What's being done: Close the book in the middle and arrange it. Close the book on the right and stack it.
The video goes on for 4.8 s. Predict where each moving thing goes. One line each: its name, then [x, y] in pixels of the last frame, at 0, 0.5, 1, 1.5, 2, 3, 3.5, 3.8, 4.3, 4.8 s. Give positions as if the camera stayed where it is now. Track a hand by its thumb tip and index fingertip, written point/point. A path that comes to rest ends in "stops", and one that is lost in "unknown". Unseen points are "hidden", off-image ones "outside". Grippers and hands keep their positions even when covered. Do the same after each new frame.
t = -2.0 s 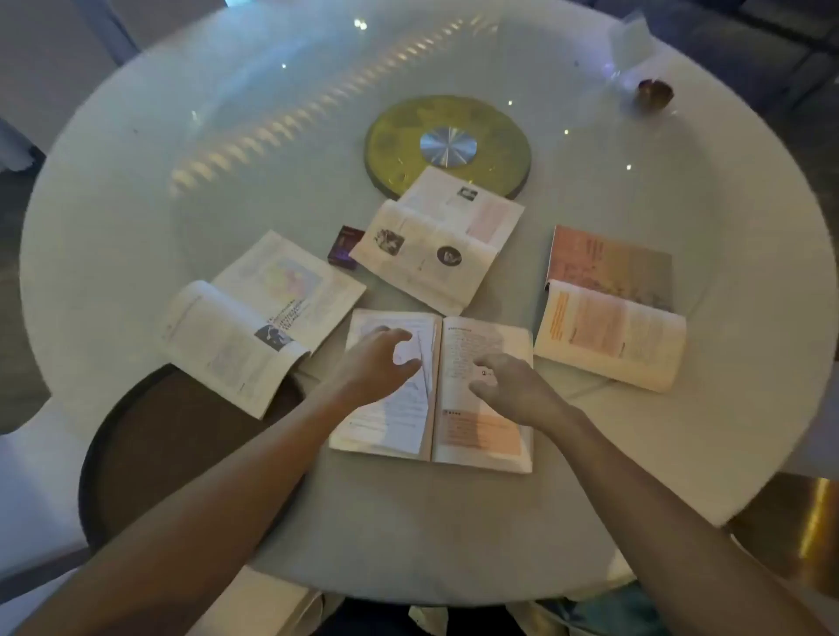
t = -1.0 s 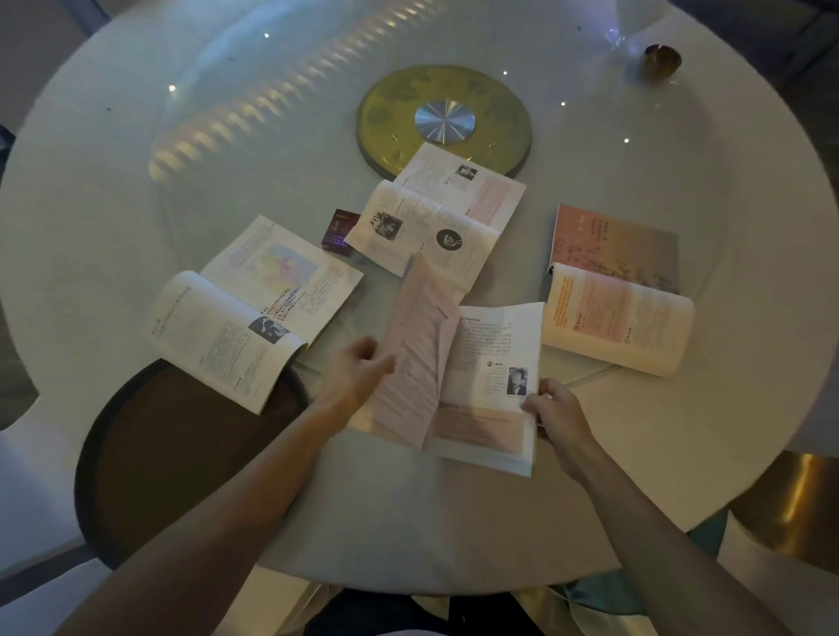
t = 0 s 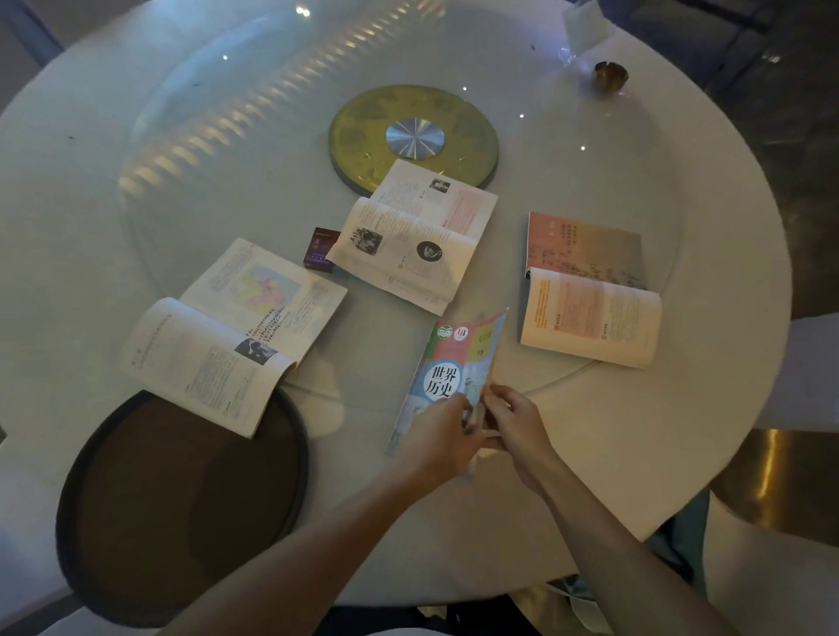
Chinese history book with horse chariot cover: [590, 286] [590, 286] [590, 286] [605, 281] [603, 295] [576, 294] [595, 311] [585, 330] [504, 356] [452, 387]
left hand: [478, 419]/[464, 417] [478, 448]/[464, 457] [457, 438]/[447, 444] [547, 320]/[517, 311] [542, 315]/[544, 321] [573, 323]/[563, 337] [568, 318]/[555, 320] [552, 319]/[545, 319] [458, 338]/[464, 330] [414, 395]/[409, 386]
right hand: [487, 391]/[473, 392] [491, 404]/[475, 409] [488, 389]/[495, 407] [633, 339]/[645, 338] [661, 353]/[650, 344] [599, 285]/[596, 265] [627, 334]/[636, 337] [615, 357]/[612, 360] [540, 374]/[536, 378] [496, 402]/[498, 407]

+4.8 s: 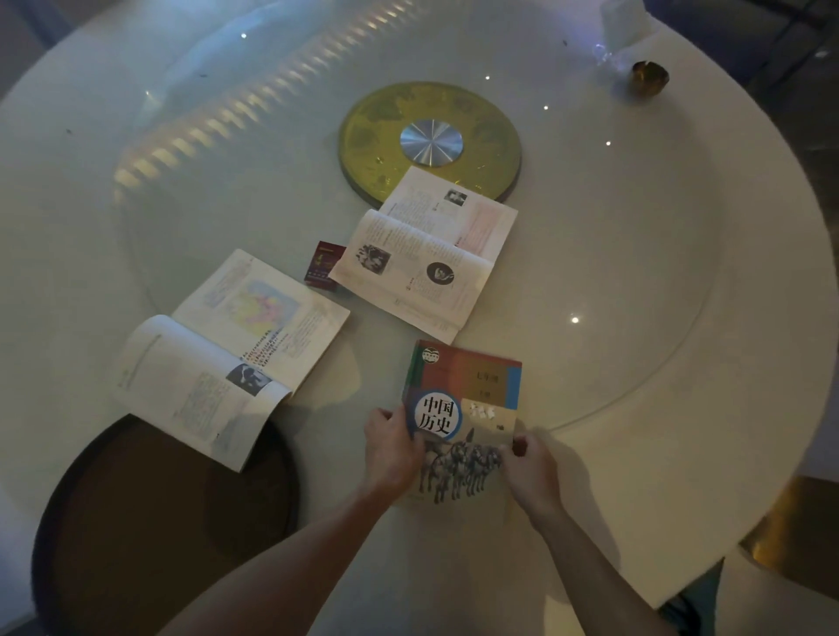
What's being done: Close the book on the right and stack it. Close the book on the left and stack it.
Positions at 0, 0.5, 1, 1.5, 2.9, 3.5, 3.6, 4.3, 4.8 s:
Chinese history book with horse chariot cover: [456, 429] [421, 429] [399, 438] [399, 438] [399, 438] [399, 438] [399, 438] hidden hidden
Chinese history book with yellow cover: [231, 357] [231, 357] [231, 357] [233, 358] [268, 353] [385, 369] [404, 386] [417, 421] [414, 429]
left hand: [415, 435]/[410, 423] [392, 439]/[385, 429] [286, 386]/[272, 378] [183, 396]/[160, 428] [218, 387]/[197, 380] [323, 395]/[320, 393] [342, 406]/[339, 405] [368, 444]/[353, 422] [389, 295]/[362, 305]
right hand: [504, 446]/[505, 452] [470, 437]/[474, 435] [406, 367]/[416, 356] [292, 311]/[313, 298] [296, 363]/[293, 340] [426, 396]/[414, 370] [445, 413]/[430, 387] [462, 436]/[461, 433] [485, 277]/[488, 277]

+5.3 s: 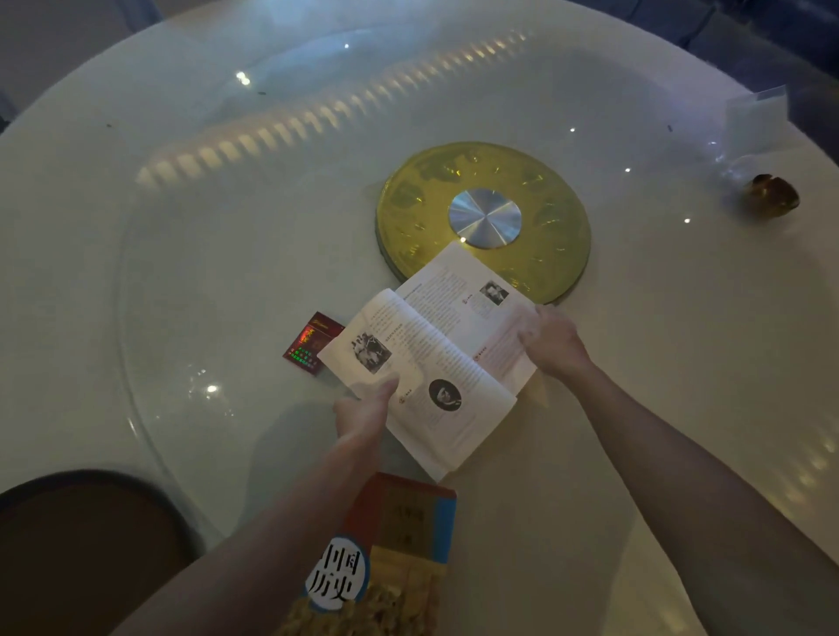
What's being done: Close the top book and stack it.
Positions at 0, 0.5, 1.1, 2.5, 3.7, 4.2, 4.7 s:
world history book with plain tan cover: [437, 357] [441, 350] [458, 360] [485, 370] [361, 605] [362, 599] [396, 511]
left hand: [400, 369]/[380, 391] [407, 369]/[386, 387] [451, 364]/[410, 360] [451, 371]/[445, 360] [283, 628]/[291, 598] [285, 632]/[285, 622] [325, 533]/[323, 526]
right hand: [523, 326]/[532, 320] [529, 345]/[549, 339] [530, 381]/[533, 378] [527, 401]/[521, 405] outside outside [443, 562]/[434, 537]

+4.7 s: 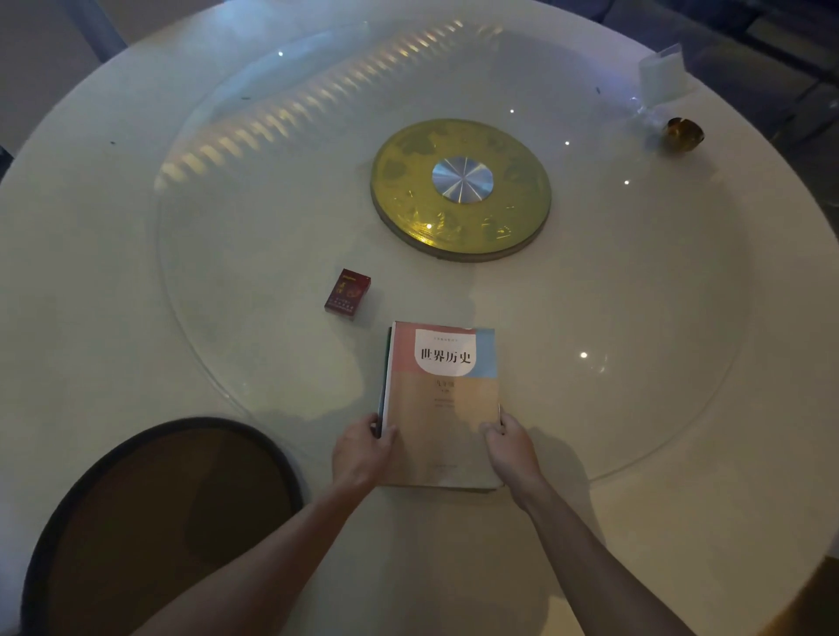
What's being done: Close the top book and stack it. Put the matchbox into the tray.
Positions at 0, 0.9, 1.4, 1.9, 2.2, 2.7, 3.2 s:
world history book with plain tan cover: [442, 404] [437, 377] stops
small dark red matchbox: [347, 292] [347, 292] [347, 292] [338, 301] [295, 340] [222, 462] [219, 491]
left hand: [393, 425]/[387, 426] [399, 392]/[397, 393] [344, 320]/[318, 314] [328, 314]/[333, 313] [271, 348]/[265, 342] [193, 485]/[177, 475] [194, 506]/[176, 501]
right hand: [486, 429]/[474, 416] [484, 392]/[487, 406] [404, 298]/[403, 281] [356, 292]/[354, 297] [309, 327]/[314, 323] [231, 447]/[241, 438] [222, 475]/[237, 453]

